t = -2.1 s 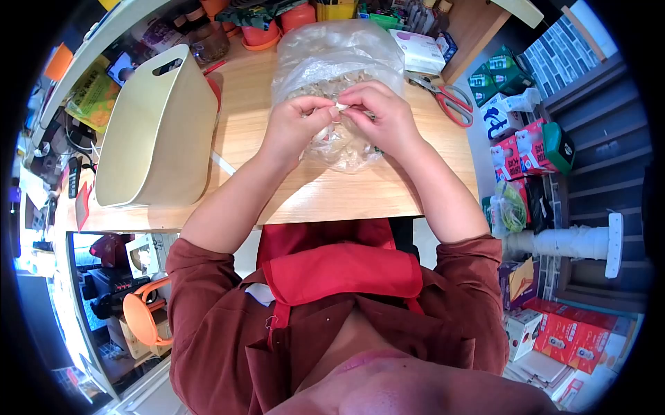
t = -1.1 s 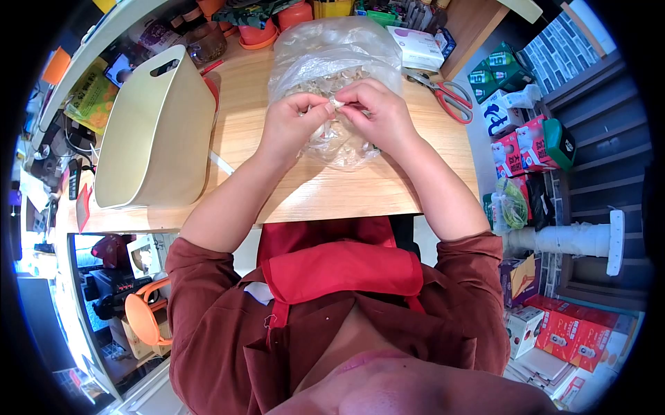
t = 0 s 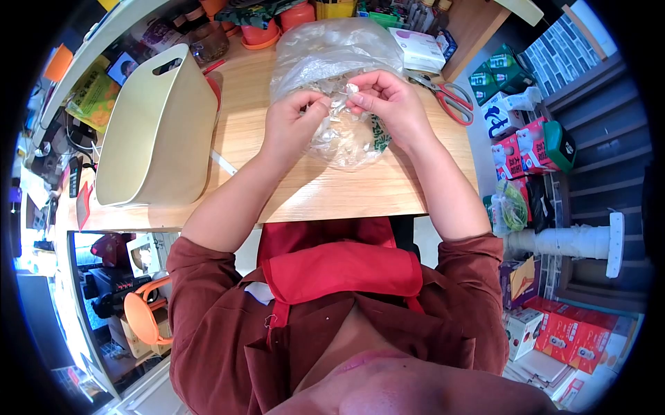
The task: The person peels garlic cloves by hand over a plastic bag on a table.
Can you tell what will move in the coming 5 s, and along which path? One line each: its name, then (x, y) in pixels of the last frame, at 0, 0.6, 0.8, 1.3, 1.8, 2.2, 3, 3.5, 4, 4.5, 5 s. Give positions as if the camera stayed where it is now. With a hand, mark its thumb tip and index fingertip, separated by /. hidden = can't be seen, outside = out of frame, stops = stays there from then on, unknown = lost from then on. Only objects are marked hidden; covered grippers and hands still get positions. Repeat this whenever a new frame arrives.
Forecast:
garlic clove: (352, 89) (338, 103) (338, 105) (337, 107) (339, 102) (338, 105) (355, 87) (342, 99) (339, 106) stops
right hand: (355, 96)/(351, 85) (345, 108)/(338, 96) (341, 110)/(338, 99) (344, 111)/(339, 100) (344, 108)/(341, 96) (342, 112)/(342, 99) (355, 92)/(353, 82) (348, 101)/(340, 91) (345, 107)/(342, 101) (343, 106)/(341, 99) (343, 113)/(337, 104)

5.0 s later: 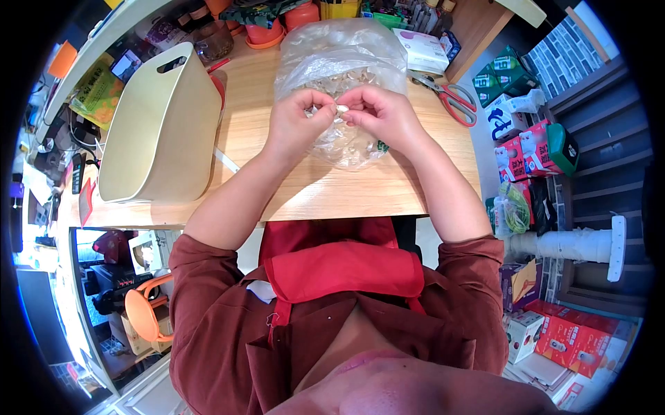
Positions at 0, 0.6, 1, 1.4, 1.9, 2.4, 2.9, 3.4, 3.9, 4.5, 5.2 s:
garlic clove: (342, 108) (355, 91) (348, 101) (346, 102) (345, 102) (343, 107) (344, 108) (347, 102) (346, 100) (342, 111) (359, 90)
left hand: (333, 109)/(331, 107) (332, 101)/(333, 103) (336, 103)/(336, 101) (341, 112)/(339, 96) (336, 108)/(335, 103) (334, 110)/(333, 104) (334, 111)/(333, 105) (326, 109)/(324, 106) (333, 104)/(332, 99) (331, 111)/(329, 107) (325, 105)/(322, 102)
right hand: (346, 113)/(341, 103) (362, 93)/(355, 82) (352, 103)/(347, 94) (348, 110)/(349, 97) (345, 110)/(344, 97) (348, 113)/(345, 101) (346, 115)/(347, 102) (348, 111)/(350, 97) (349, 109)/(348, 95) (346, 117)/(345, 104) (360, 99)/(361, 84)

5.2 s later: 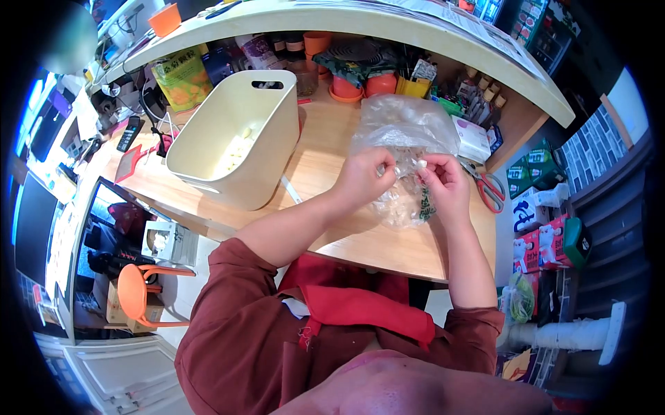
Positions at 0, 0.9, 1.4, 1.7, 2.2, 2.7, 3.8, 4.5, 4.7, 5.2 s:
garlic clove: (421, 164) (407, 171) (407, 171) (406, 172) (402, 178) (401, 169) (411, 171) (412, 169) (405, 174) (405, 177)
left hand: (392, 169)/(390, 166) (404, 176)/(402, 172) (404, 175)/(402, 172) (405, 179)/(399, 176) (403, 187)/(397, 179) (397, 177)/(395, 170) (407, 189)/(400, 174) (407, 192)/(400, 182) (405, 183)/(398, 176) (408, 185)/(402, 182)
right hand: (420, 172)/(424, 160) (408, 176)/(410, 165) (409, 174)/(408, 167) (409, 175)/(409, 170) (409, 176)/(410, 178) (412, 168)/(411, 168) (418, 168)/(413, 166) (418, 166)/(413, 165) (412, 170)/(411, 169) (410, 173)/(410, 174)

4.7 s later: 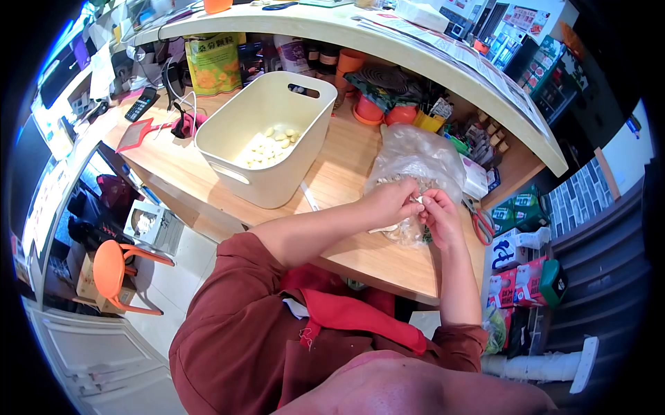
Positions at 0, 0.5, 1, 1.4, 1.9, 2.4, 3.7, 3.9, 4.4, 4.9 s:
left hand: (419, 207)/(413, 200) (422, 209)/(415, 206) (420, 215)/(410, 208) (422, 215)/(411, 208) (420, 214)/(412, 210) (419, 213)/(411, 210) (416, 202)/(415, 202) (414, 201)/(413, 199) (413, 199)/(415, 193) (406, 194)/(408, 189)

